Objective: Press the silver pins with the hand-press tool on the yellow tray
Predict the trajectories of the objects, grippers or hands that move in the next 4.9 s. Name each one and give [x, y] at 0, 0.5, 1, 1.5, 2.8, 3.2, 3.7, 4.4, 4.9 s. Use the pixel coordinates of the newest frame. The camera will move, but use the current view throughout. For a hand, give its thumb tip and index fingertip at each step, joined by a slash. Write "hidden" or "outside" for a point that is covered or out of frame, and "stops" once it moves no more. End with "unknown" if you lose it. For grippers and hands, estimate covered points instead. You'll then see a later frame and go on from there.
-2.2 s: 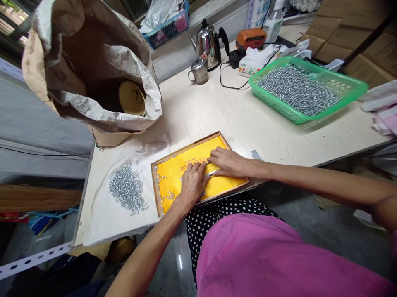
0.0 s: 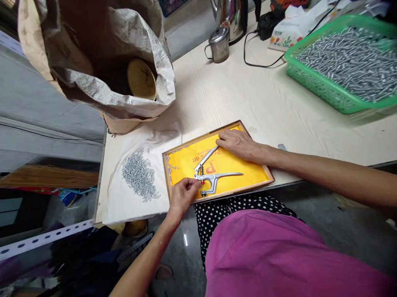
small silver pin: hidden hidden hidden hidden hidden hidden hidden [169, 167] [196, 191]
left hand: [201, 182]/[199, 185] [204, 184]/[202, 189] [205, 186]/[203, 192] [202, 184]/[199, 188] [195, 181]/[191, 187] [187, 187]/[187, 189] [147, 162]/[148, 164] [168, 168]/[168, 169] [197, 189]/[195, 193]
right hand: [222, 144]/[219, 147] [221, 144]/[218, 148] [227, 173]/[220, 151] [231, 178]/[232, 163] [216, 147]/[216, 149] [218, 148]/[218, 152] [217, 149]/[218, 152] [217, 148]/[217, 150] [218, 145]/[216, 150]

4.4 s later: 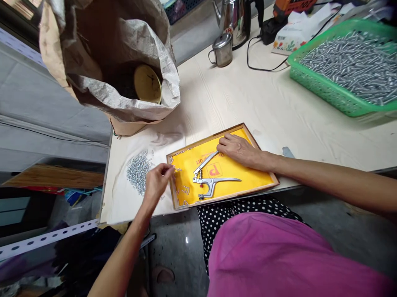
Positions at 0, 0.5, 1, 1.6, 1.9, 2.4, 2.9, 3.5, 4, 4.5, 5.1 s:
silver hand-press pliers: [208, 177] [208, 179] [209, 181] [209, 181] [210, 181] [212, 165] [208, 166] [202, 172] [207, 174] stops
small silver pin: [174, 168] [200, 193] [201, 192] [201, 191] hidden hidden hidden hidden hidden hidden hidden
left hand: [172, 169]/[173, 170] [201, 190]/[199, 195] [204, 193]/[199, 197] [203, 192]/[199, 198] [203, 187]/[200, 183] [214, 169]/[212, 158] [210, 164]/[206, 153] [198, 193]/[200, 191] [154, 171]/[159, 168] [151, 168]/[155, 171] [151, 164]/[151, 166]
right hand: [221, 150]/[221, 152] [222, 147]/[220, 152] [226, 151]/[224, 155] [229, 188]/[222, 159] [229, 184]/[227, 169] [221, 160]/[215, 158] [217, 163]/[216, 160] [220, 166]/[221, 168] [221, 167]/[225, 168] stops

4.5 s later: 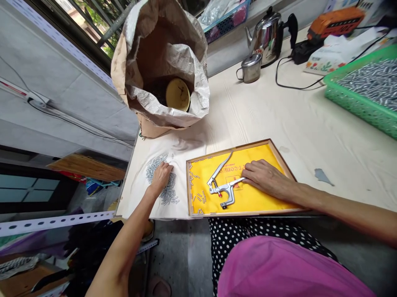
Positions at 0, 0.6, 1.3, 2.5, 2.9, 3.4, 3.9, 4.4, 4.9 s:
silver hand-press pliers: [225, 183] [225, 183] [223, 182] [229, 184] [228, 185] [228, 187] [229, 187] [231, 188] [240, 185]
small silver pin: hidden hidden [207, 185] [221, 200] [222, 200] [223, 203] [223, 203] hidden hidden
left hand: [170, 170]/[173, 173] [170, 166]/[170, 168] [203, 186]/[204, 186] [226, 197]/[219, 200] [229, 200]/[221, 204] [228, 203]/[219, 211] [226, 202]/[218, 211] [229, 196]/[223, 189] [242, 190]/[240, 178]
right hand: [242, 179]/[246, 180] [241, 179]/[246, 180] [240, 176]/[243, 178] [251, 183]/[250, 188] [246, 188]/[246, 181] [236, 159]/[235, 162] [245, 189]/[235, 164] [246, 189]/[245, 175] [249, 185]/[249, 181]

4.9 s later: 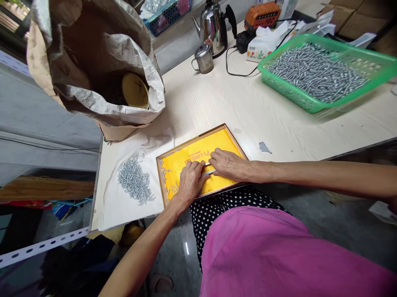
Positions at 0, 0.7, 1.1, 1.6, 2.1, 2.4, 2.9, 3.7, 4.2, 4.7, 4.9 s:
silver hand-press pliers: [207, 170] [195, 172] [190, 171] [192, 165] [207, 161] [209, 157] [212, 155] [210, 151] [210, 155] [198, 169] [198, 169]
small silver pin: hidden hidden hidden hidden hidden hidden hidden [147, 171] [187, 172] [191, 183] [192, 182]
left hand: [209, 174]/[206, 164] [187, 170]/[187, 169] [167, 177]/[169, 179] [152, 176]/[155, 176] [145, 176]/[149, 178] [144, 178]/[147, 181] [146, 177]/[149, 181] [146, 169]/[146, 171] [189, 170]/[186, 172] [192, 179]/[189, 184] [194, 178]/[191, 184]
right hand: [213, 168]/[214, 165] [212, 176]/[211, 166] [201, 171]/[207, 172] [206, 164]/[213, 167] [223, 163]/[229, 165] [224, 158]/[230, 160] [223, 160]/[224, 156] [183, 177]/[181, 169] [222, 156]/[223, 160] [212, 169]/[209, 172] [213, 169]/[209, 172]

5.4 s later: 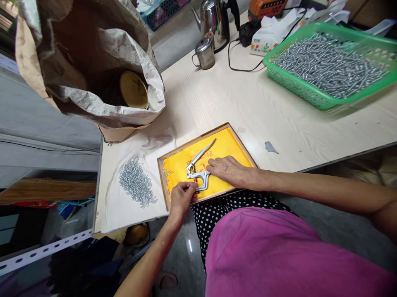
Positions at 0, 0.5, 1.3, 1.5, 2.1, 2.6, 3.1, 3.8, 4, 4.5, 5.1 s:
silver hand-press pliers: [201, 170] [201, 172] [203, 172] [211, 171] [208, 167] [201, 173] [198, 175] stops
left hand: [200, 182]/[196, 187] [199, 185]/[196, 189] [204, 179]/[199, 169] [215, 175]/[213, 157] [209, 170]/[206, 159] [199, 195]/[199, 192] [178, 191]/[182, 188] [142, 165]/[143, 167] [144, 165]/[147, 168] [146, 167]/[148, 171] [166, 173]/[167, 174]
right hand: [215, 171]/[211, 173] [210, 171]/[204, 152] [216, 172]/[217, 160] [220, 175]/[214, 159] [219, 172]/[211, 162] [216, 172]/[214, 169] stops

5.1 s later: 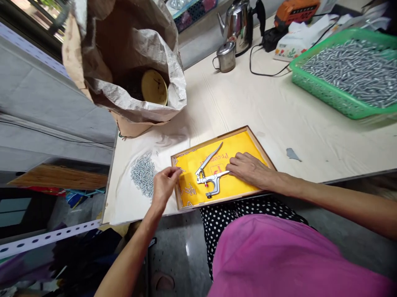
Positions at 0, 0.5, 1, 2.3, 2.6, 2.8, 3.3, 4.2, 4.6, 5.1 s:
silver hand-press pliers: [212, 173] [211, 174] [212, 174] [217, 176] [215, 177] [215, 176] [217, 176] [226, 175] [211, 169] [212, 178]
small silver pin: [182, 171] [208, 187] [209, 191] [212, 192] [212, 193] [213, 193] [212, 192] hidden hidden hidden
left hand: [180, 171]/[180, 172] [212, 185]/[206, 192] [213, 186]/[208, 194] [214, 191]/[209, 199] [215, 191]/[210, 199] [217, 190]/[209, 200] [215, 190]/[209, 200] [229, 175]/[227, 171] [231, 183]/[231, 182] [155, 157]/[155, 158]
right hand: [228, 172]/[230, 172] [227, 172]/[228, 170] [231, 171]/[229, 173] [229, 167]/[228, 164] [222, 152]/[219, 154] [220, 151]/[219, 153] [232, 179]/[223, 156] [227, 173]/[228, 169] [223, 151]/[225, 154] [222, 152]/[223, 155]

